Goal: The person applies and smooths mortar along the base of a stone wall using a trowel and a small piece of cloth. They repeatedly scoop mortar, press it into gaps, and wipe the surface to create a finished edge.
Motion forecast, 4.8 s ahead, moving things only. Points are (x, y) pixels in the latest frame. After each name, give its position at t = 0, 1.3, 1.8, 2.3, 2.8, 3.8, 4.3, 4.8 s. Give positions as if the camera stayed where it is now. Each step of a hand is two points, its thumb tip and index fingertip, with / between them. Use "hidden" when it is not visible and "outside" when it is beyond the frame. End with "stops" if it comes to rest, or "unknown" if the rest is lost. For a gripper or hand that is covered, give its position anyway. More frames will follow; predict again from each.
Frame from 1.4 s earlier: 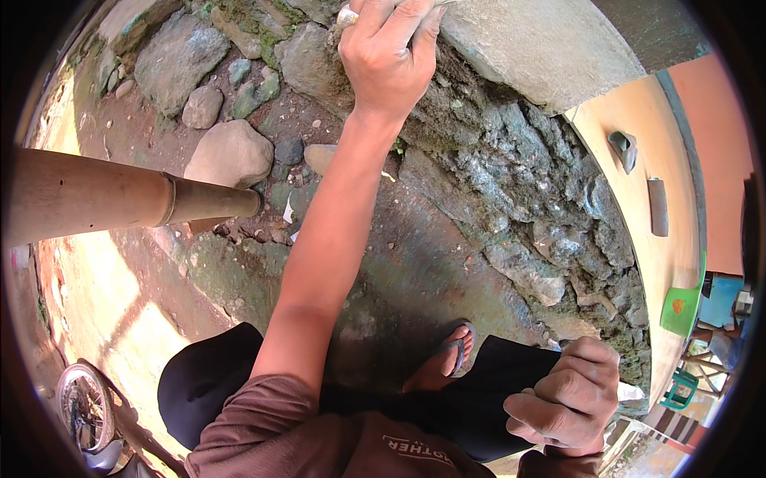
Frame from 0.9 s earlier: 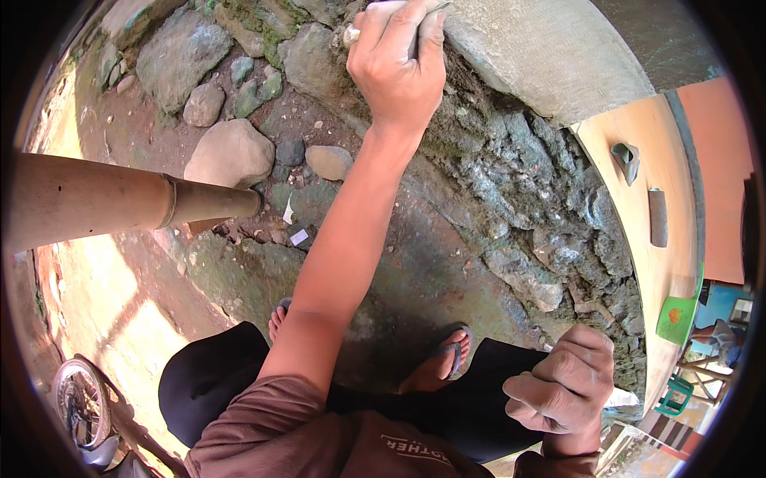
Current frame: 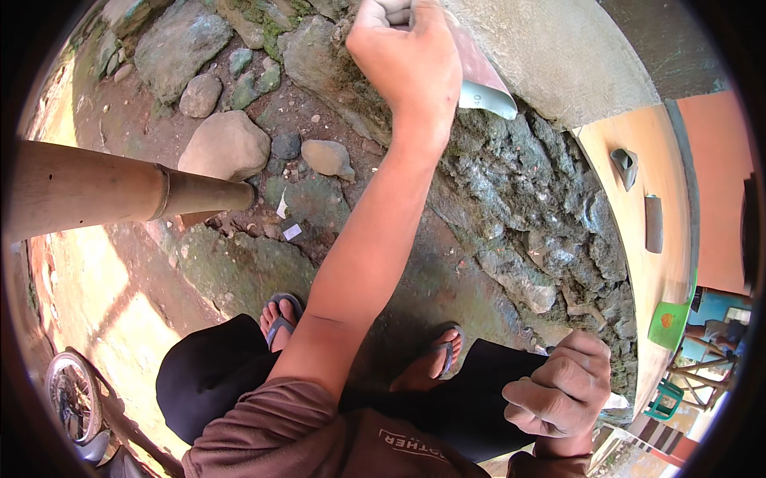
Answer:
folded pink and pale blue sandpaper sheet: (479, 74) (496, 68) (517, 103) (445, 49) (484, 101) (478, 66) (453, 27) (451, 20)
left hand: outside/(436, 5) outside/(441, 7) (462, 19)/(463, 33) outside (460, 43)/(450, 48) (367, 110)/(374, 128) (336, 113)/(346, 127) (349, 113)/(362, 131)
right hand: (496, 398)/(508, 387) (499, 385)/(498, 392) (490, 382)/(501, 384) (501, 386)/(500, 395) (524, 375)/(520, 380) (520, 86)/(473, 47) (490, 39)/(457, 18) (465, 27)/(465, 17)

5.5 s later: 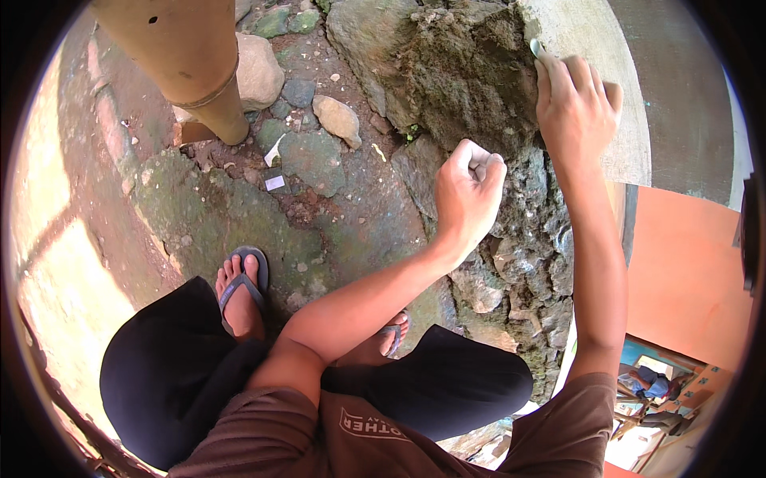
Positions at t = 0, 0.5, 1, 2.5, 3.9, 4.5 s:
folded pink and pale blue sandpaper sheet: (540, 54) (544, 62) (538, 52) (541, 66) (545, 96) (553, 109)
left hand: (496, 159)/(489, 173) (498, 163)/(490, 176) (502, 166)/(496, 180) (471, 134)/(467, 147) (479, 144)/(475, 159) (496, 170)/(491, 184)
right hand: (545, 72)/(545, 61) (548, 78)/(550, 73) (544, 68)/(548, 61) (551, 81)/(552, 76) (558, 114)/(556, 101) (558, 120)/(559, 110)

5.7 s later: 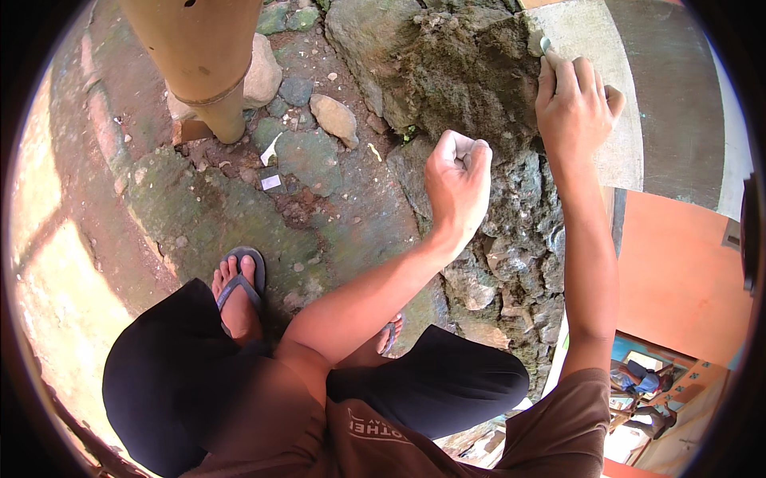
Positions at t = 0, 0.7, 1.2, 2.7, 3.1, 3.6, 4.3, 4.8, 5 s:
folded pink and pale blue sandpaper sheet: (547, 49) (560, 121) (561, 135) (561, 142) (562, 151) (563, 153) (547, 108) (550, 112) (555, 140)
left hand: (484, 143)/(480, 158) (475, 146)/(470, 161) (470, 145)/(466, 160) (463, 123)/(460, 138) (478, 142)/(474, 158) (500, 164)/(496, 178) (507, 169)/(503, 183) (507, 178)/(501, 191) (501, 177)/(495, 191)
right hand: (551, 66)/(552, 64) (562, 131)/(563, 126) (562, 146)/(565, 142) (562, 153)/(563, 145) (564, 158)/(565, 151) (565, 162)/(565, 154) (557, 133)/(553, 117) (557, 131)/(560, 127) (560, 153)/(560, 143)

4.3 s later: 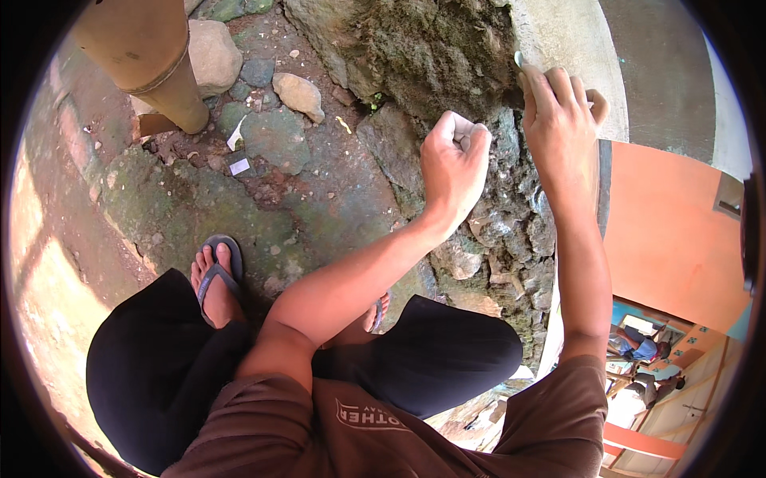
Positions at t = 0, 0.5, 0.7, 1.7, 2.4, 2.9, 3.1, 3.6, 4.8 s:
folded pink and pale blue sandpaper sheet: (521, 63) (524, 67) (532, 96) (520, 76) (536, 92) (532, 86) (539, 101) (538, 95) (541, 108)
left hand: (482, 129)/(478, 143) (483, 138)/(477, 152) (476, 138)/(471, 152) (459, 123)/(455, 135) (456, 125)/(451, 137) (449, 110)/(446, 127) (454, 116)/(450, 131) (457, 124)/(453, 138) (448, 103)/(444, 118)
right hand: (534, 89)/(528, 71) (534, 87)/(536, 82) (538, 109)/(538, 98) (531, 88)/(531, 78) (545, 102)/(541, 90) (540, 100)/(538, 91) (543, 111)/(543, 103) (545, 104)/(543, 97) (544, 117)/(547, 109)

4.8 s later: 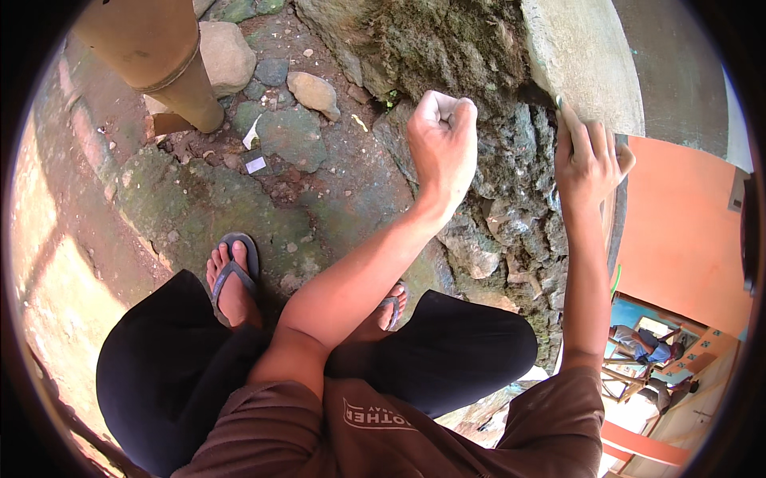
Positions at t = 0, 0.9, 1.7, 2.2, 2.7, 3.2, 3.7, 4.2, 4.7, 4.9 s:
folded pink and pale blue sandpaper sheet: (559, 103) (561, 106) (573, 45) (504, 176) (484, 187) (504, 174) (514, 5) (544, 9) outside (528, 56)
left hand: (466, 99)/(462, 114) (443, 87)/(441, 101) (462, 97)/(458, 107) (518, 152)/(518, 130) (494, 142)/(489, 141) (508, 142)/(508, 129) (525, 25)/(517, 25) (563, 48)/(548, 2) outside (555, 75)/(543, 25)
right hand: (563, 112)/(565, 104) (567, 121)/(567, 110) (572, 65)/(577, 58) (524, 134)/(520, 141) (501, 162)/(500, 163) (538, 146)/(532, 148) (552, 154)/(568, 145) (540, 154)/(563, 140) (543, 155)/(561, 141) (547, 158)/(562, 146)

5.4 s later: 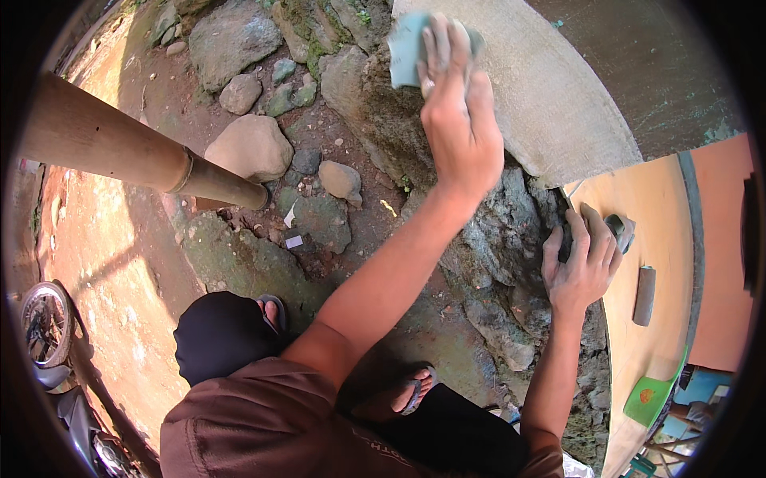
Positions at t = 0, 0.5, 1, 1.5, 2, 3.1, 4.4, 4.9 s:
folded pink and pale blue sandpaper sheet: (425, 50) (397, 20) (391, 28) (423, 16) (438, 57) (503, 172) (458, 107) (491, 135)
left hand: (473, 72)/(450, 31) (481, 35)/outside (485, 29)/outside (500, 41)/outside (500, 96)/(481, 44) (537, 200)/(532, 147) (505, 134)/(484, 84) (524, 161)/(509, 114)

